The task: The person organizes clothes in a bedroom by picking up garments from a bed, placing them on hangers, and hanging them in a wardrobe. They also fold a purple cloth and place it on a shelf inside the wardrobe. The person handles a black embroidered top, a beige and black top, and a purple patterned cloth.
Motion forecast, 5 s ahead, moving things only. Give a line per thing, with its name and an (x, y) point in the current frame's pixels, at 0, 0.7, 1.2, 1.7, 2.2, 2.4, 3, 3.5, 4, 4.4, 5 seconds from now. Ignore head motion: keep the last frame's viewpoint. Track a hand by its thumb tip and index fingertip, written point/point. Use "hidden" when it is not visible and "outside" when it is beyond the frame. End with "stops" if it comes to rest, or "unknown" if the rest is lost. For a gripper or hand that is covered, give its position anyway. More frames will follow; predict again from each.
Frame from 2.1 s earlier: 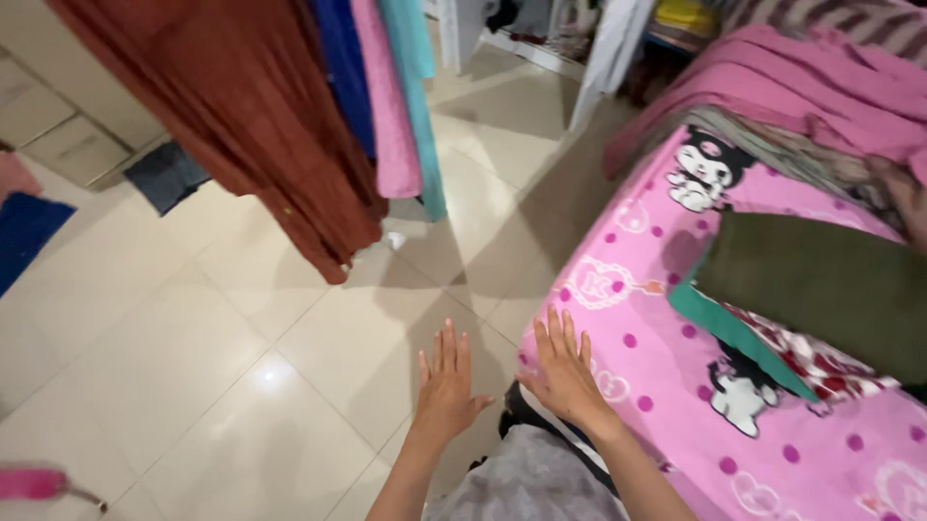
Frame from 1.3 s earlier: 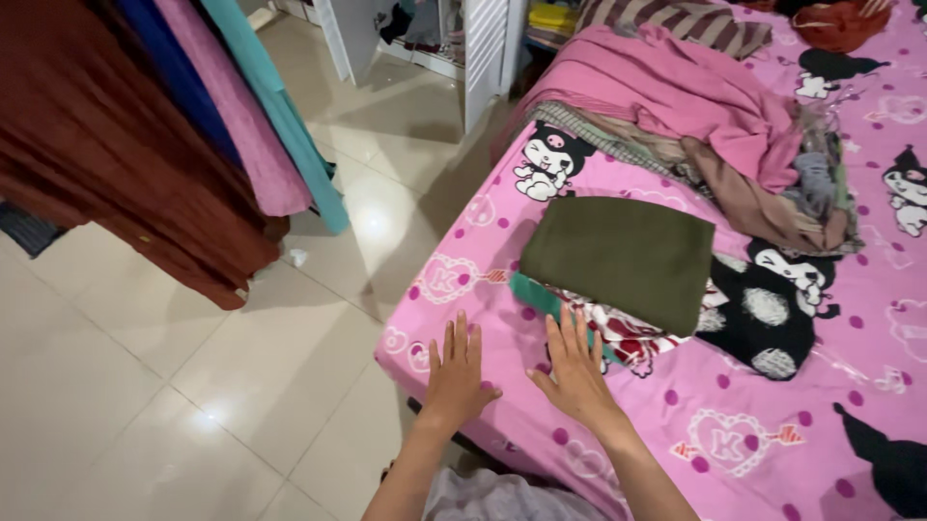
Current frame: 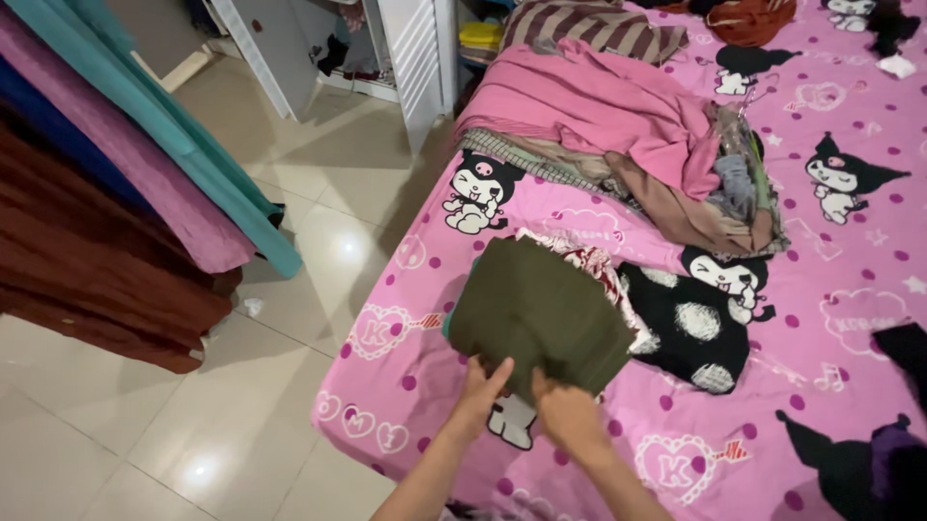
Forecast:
folded olive green garment: (539, 318) (534, 348) (502, 391) (468, 432) (473, 449) (474, 453) (465, 453) (434, 405) stops
red and white patterned garment: (597, 272) (597, 272) (597, 272) (597, 272) (597, 272) (597, 272) (597, 272) (597, 272) (561, 308) (550, 304) (545, 323)
left hand: (509, 366)/(496, 352) (481, 368)/(493, 364) (452, 414)/(438, 391) (429, 458)/(402, 437) (438, 482)/(412, 452) (441, 490)/(417, 459) (431, 492)/(395, 454) (472, 421)/(453, 401) (531, 377)/(525, 366) (494, 355)/(485, 350) (504, 339)/(488, 330)
right hand: (550, 404)/(540, 368) (559, 312)/(579, 283) (551, 365)/(556, 338) (509, 417)/(518, 382) (514, 425)/(515, 391) (512, 427)/(512, 404) (491, 419)/(482, 393) (544, 343)/(543, 291) (577, 312)/(560, 292) (540, 326)/(547, 315) (564, 310)/(576, 289)

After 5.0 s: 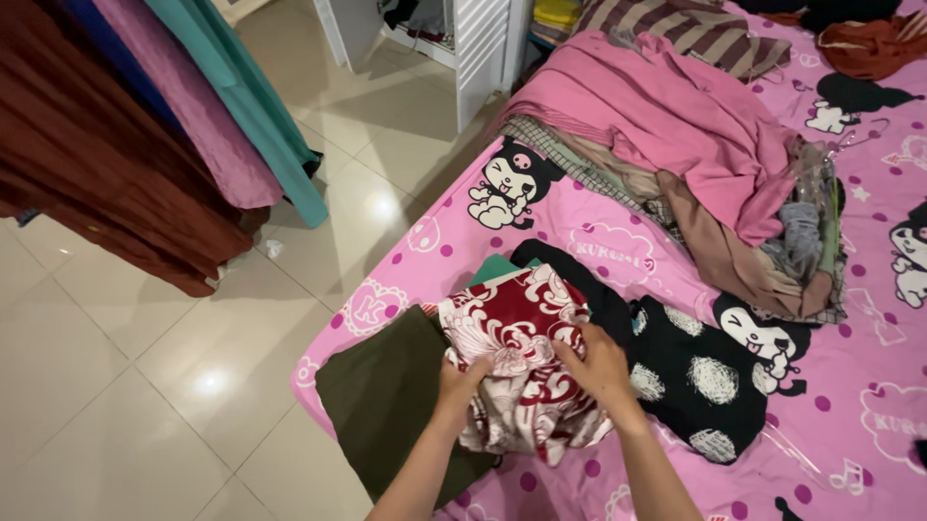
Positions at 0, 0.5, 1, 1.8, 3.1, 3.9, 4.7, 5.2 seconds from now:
red and white patterned garment: (521, 362) (522, 380) (506, 409) (491, 434) outside (130, 332) (129, 181) (148, 116)
left hand: (487, 358)/(475, 342) (479, 385)/(478, 364) (470, 417)/(477, 386) (444, 442)/(472, 406) (169, 519)/(182, 470) (113, 350)/(128, 327) (120, 190)/(138, 177) (144, 125)/(167, 116)
right hand: (559, 342)/(579, 321) (563, 358)/(566, 340) (540, 389)/(560, 364) (545, 397)/(523, 383) (292, 453)/(294, 424) (222, 299)/(233, 290) (216, 173)/(234, 166) (228, 121)/(252, 116)

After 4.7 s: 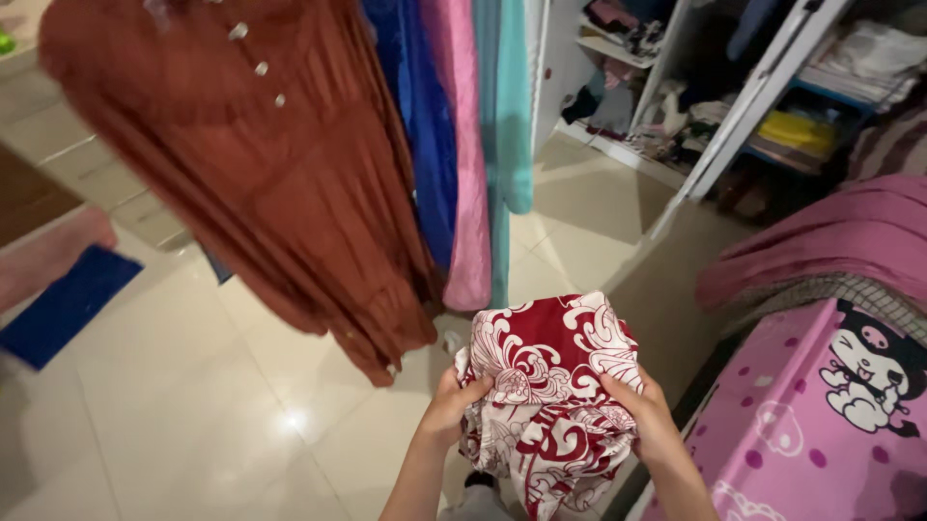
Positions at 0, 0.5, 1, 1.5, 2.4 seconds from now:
red and white patterned garment: (547, 398) (547, 320) (589, 227) (611, 174) (561, 96)
left hand: (492, 380)/(494, 355) (501, 294)/(507, 277) (550, 212)/(546, 197) (575, 165)/(569, 153) (534, 93)/(525, 86)
right hand: (607, 378)/(600, 356) (602, 306)/(605, 290) (638, 208)/(639, 197) (647, 152)/(650, 146) (587, 72)/(585, 71)

